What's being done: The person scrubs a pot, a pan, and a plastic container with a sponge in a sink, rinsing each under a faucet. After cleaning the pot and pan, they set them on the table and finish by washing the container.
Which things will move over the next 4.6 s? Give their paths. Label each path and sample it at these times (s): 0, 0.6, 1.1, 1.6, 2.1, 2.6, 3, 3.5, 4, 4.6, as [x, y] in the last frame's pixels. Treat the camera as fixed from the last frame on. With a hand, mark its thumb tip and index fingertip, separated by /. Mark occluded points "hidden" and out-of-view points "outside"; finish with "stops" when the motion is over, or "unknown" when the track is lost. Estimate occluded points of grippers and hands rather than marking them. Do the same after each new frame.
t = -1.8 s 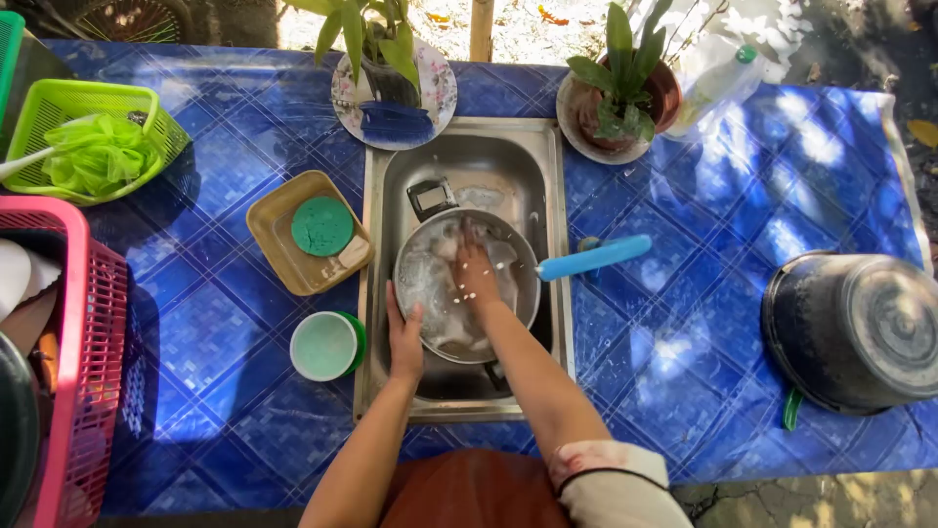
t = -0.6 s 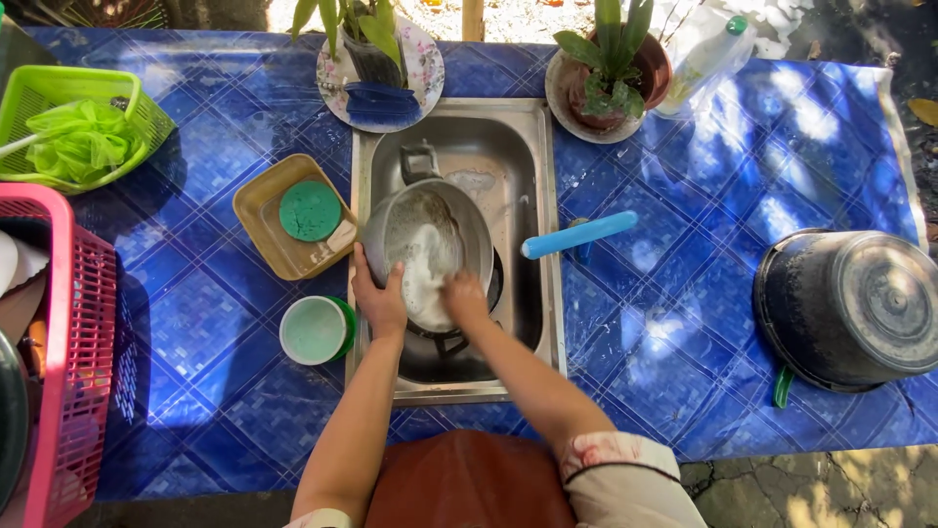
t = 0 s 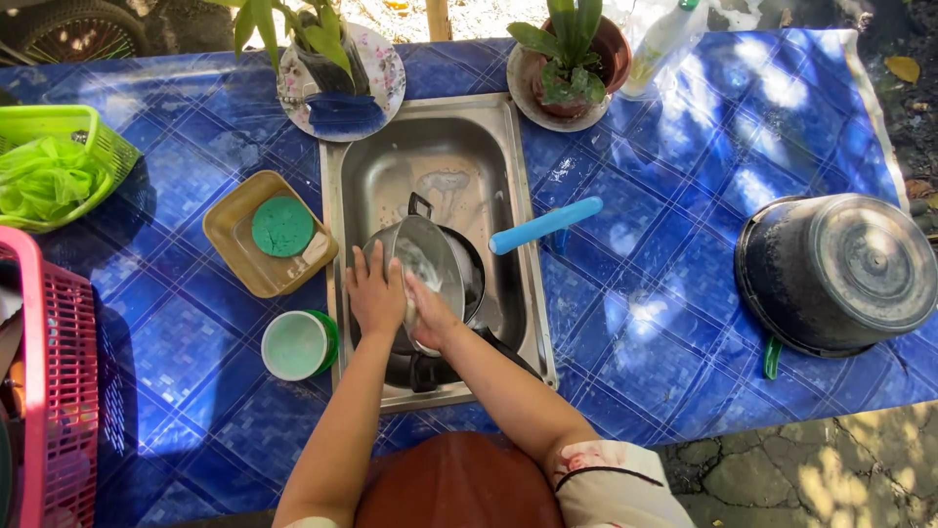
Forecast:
metal pot with black handles: [421, 279] [421, 284] [425, 272] [431, 305] [446, 313] [423, 316] [418, 297] [414, 285] [403, 287] [395, 275]
soapy sponge: [412, 308] [449, 272] [421, 316] [474, 289] [477, 263] [425, 252] [442, 228] [453, 251] [447, 291] [423, 292]
left hand: [397, 264]/[377, 242] [417, 265]/[409, 238] [409, 257]/[391, 228] [451, 294]/[420, 292] [444, 272]/[440, 274] [405, 276]/[403, 263] [397, 262]/[394, 254] [385, 255]/[381, 251] [377, 260]/[380, 251] [368, 255]/[372, 245]
right hand: [403, 276]/[381, 276] [450, 299]/[455, 297] [399, 335]/[393, 322] [476, 305]/[471, 282] [481, 265]/[491, 249] [416, 265]/[426, 249] [434, 227]/[445, 222] [444, 247]/[442, 248] [444, 286]/[433, 289] [424, 302]/[422, 296]

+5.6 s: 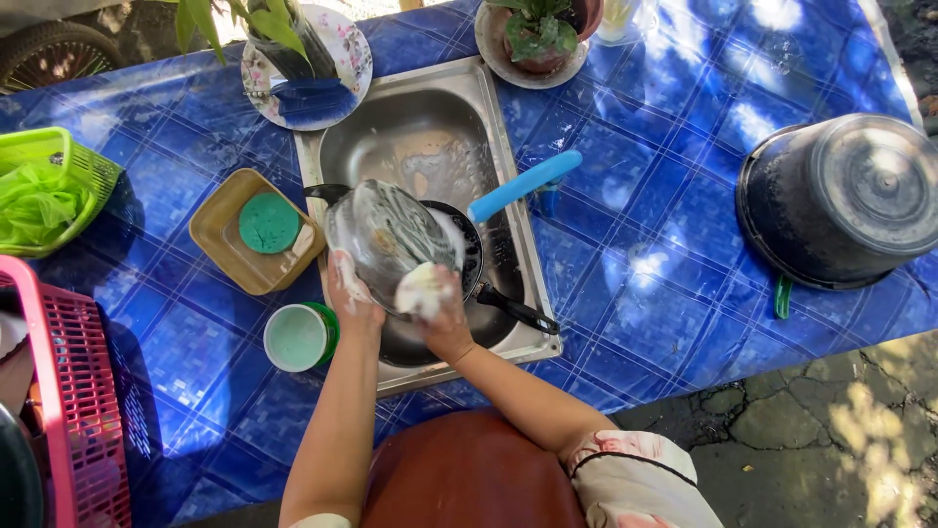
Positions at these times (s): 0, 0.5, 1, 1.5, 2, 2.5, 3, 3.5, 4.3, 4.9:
metal pot with black handles: [387, 246] [395, 271] [404, 281] [428, 297] [425, 304] [406, 292] [399, 220] [424, 183] [425, 188] [428, 170]
dark frying pan: [447, 249] [447, 249] [447, 249] [447, 249] [447, 249] [447, 249] [447, 249] [418, 281] [410, 284] [408, 337]
soapy sponge: [421, 290] [429, 245] [436, 206] [421, 245] [448, 229] [482, 248] [470, 222] [427, 225] [442, 209] [430, 191]
left hand: [337, 252]/[342, 233] [314, 317]/[338, 286] [289, 296]/[305, 281] [352, 292]/[378, 299] [346, 299]/[370, 306] [275, 263]/[306, 251] [357, 275]/[365, 272] [496, 323]/[493, 329] [473, 339]/[457, 334] [442, 409]/[426, 391]
right hand: [417, 307]/[421, 289] [466, 245]/[449, 234] [440, 211]/[428, 211] [411, 267]/[416, 261] [438, 237]/[430, 229] [473, 242]/[468, 253] [454, 233]/[452, 228] [418, 234]/[419, 228] [437, 218]/[433, 215] [423, 206]/[426, 195]

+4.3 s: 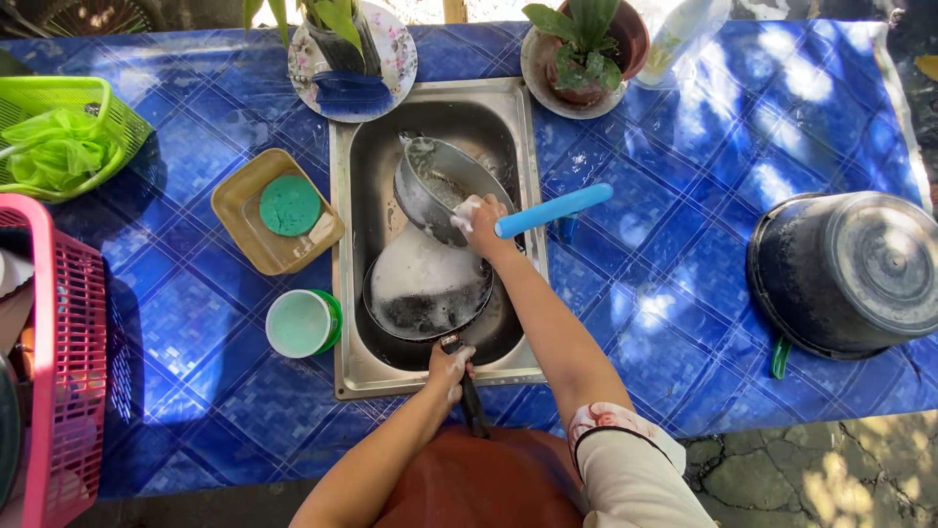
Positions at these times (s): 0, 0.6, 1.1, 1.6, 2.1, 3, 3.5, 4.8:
metal pot with black handles: [451, 191] [456, 174] [465, 226] [458, 285] stops
dark frying pan: [428, 282] [427, 344] [375, 404] [436, 326] [432, 302] [422, 284] [429, 285] [424, 273]
soapy sponge: [466, 214] [457, 195] [477, 260] [498, 326] [460, 305] [434, 313] [480, 249] [476, 297]
left hand: [473, 349]/[457, 341] [435, 414]/[420, 394] [425, 417]/[409, 384] [443, 355]/[432, 330] [444, 371]/[426, 346] [432, 375]/[425, 351] [430, 373]/[424, 354] [414, 348]/[412, 347]
right hand: [460, 222]/[456, 219] [447, 208]/[451, 198] [474, 280]/[467, 261] [503, 330]/[494, 323] [471, 320]/[461, 306] [438, 336]/[426, 321] [473, 265]/[468, 242] [459, 314]/[462, 282]

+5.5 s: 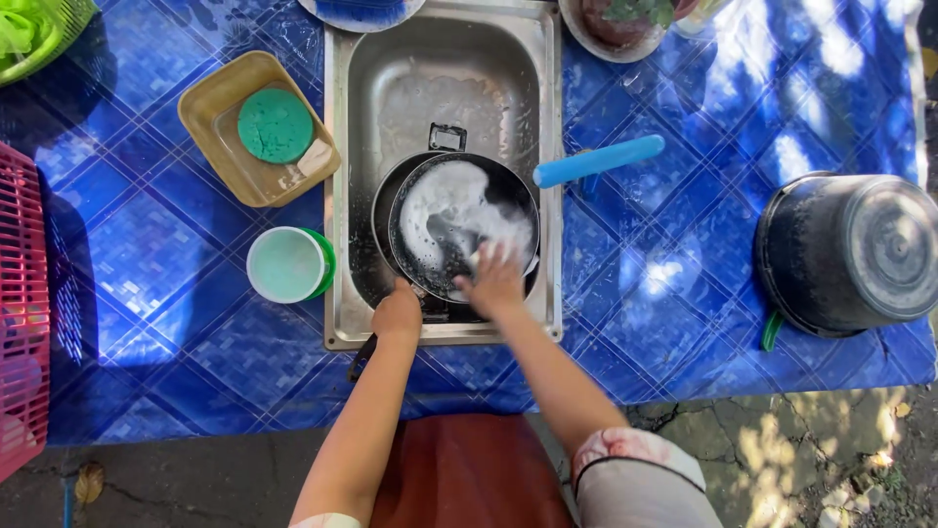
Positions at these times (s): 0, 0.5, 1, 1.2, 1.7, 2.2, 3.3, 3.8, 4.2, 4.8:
dark frying pan: [463, 227] [467, 229] [470, 229] [463, 226] [456, 219] [462, 219] [466, 175] [469, 180] stops
soapy sponge: [491, 257] [437, 282] [423, 271] [418, 272] [403, 242] [467, 241] [437, 239] [455, 256] stops
left hand: [404, 291]/[403, 292] [403, 285]/[402, 290] [408, 296]/[404, 293] [407, 289]/[405, 293] [446, 315]/[430, 310] [450, 316]/[427, 302] [463, 275]/[455, 257] [465, 280]/[463, 276] [459, 283]/[456, 277] [454, 286]/[444, 267]
right hand: [458, 278]/[483, 242] [434, 293]/[429, 273] [424, 291]/[420, 282] [419, 279]/[415, 261] [414, 264]/[401, 244] [443, 262]/[450, 222] [447, 261]/[438, 244] [461, 278]/[454, 265] [461, 274]/[452, 263] [466, 259]/[455, 249]

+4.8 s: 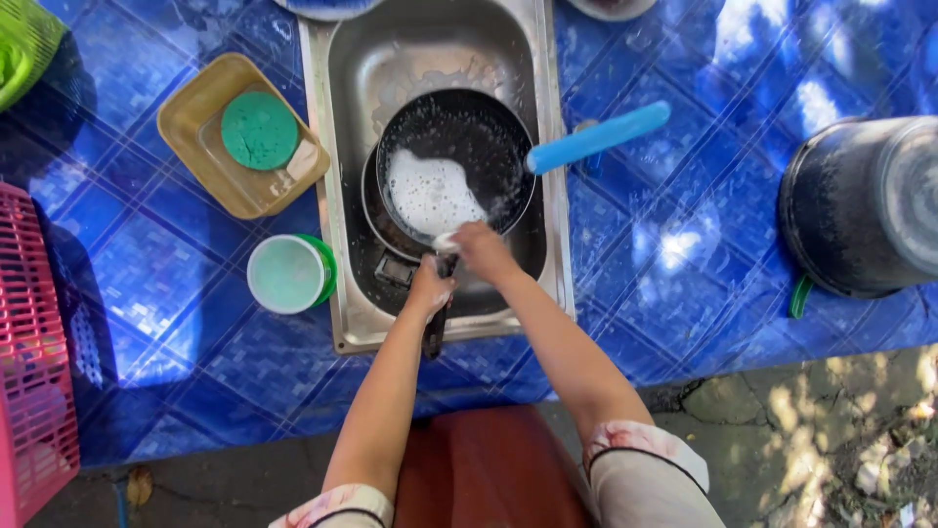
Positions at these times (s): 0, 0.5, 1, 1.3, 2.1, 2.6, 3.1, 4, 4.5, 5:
dark frying pan: [456, 169] [444, 169] [452, 167] [461, 148] [469, 140] [448, 134] [461, 138] [429, 197] [413, 154] [434, 163]
soapy sponge: [448, 242] [392, 175] [449, 203] [453, 213] [468, 272] [466, 272] [498, 304] [441, 207] [517, 201] [492, 268]
left hand: [456, 275]/[444, 257] [447, 280]/[428, 257] [454, 270]/[436, 248] [449, 252]/[451, 233] [415, 221]/[452, 218] [426, 237]/[432, 226] [471, 232]/[456, 232] [441, 294]/[418, 264] [425, 270]/[409, 246] [420, 274]/[401, 250]
right hand: [465, 247]/[454, 238] [414, 216]/[388, 188] [429, 232]/[432, 204] [444, 223]/[439, 196] [443, 255]/[440, 243] [440, 257]/[436, 249] [459, 299]/[474, 273] [428, 186]/[431, 163] [491, 194]/[496, 173] [507, 212]/[510, 209]

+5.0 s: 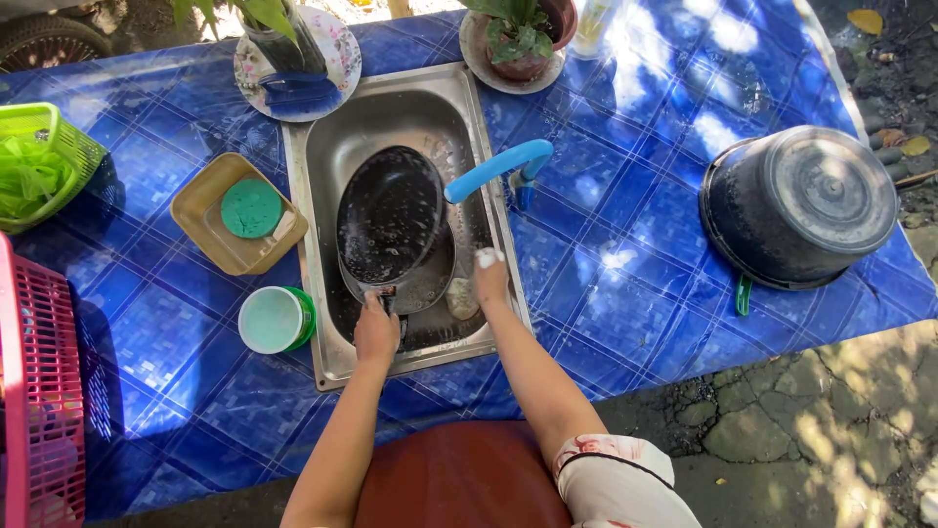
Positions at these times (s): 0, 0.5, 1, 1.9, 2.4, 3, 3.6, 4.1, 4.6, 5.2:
dark frying pan: [391, 216] [408, 237] [393, 246] [393, 246] [393, 246] [405, 236] [413, 242] [397, 234] [410, 189] [410, 179]
left hand: [393, 313]/[374, 294] [394, 326]/[386, 305] [436, 221]/[435, 216] [428, 194]/[453, 201] [409, 222]/[430, 220] [431, 251]/[430, 244] [413, 265]/[418, 254] [364, 235]/[372, 222] [338, 235]/[360, 231] [336, 219]/[359, 217]
right hand: [472, 255]/[477, 254] [490, 231]/[530, 213] [450, 230]/[455, 225] [415, 211]/[409, 203] [429, 198]/[421, 203] [414, 210]/[409, 197] [427, 175]/[417, 167] [445, 196]/[428, 207] [491, 212]/[471, 206] [485, 206]/[462, 198]

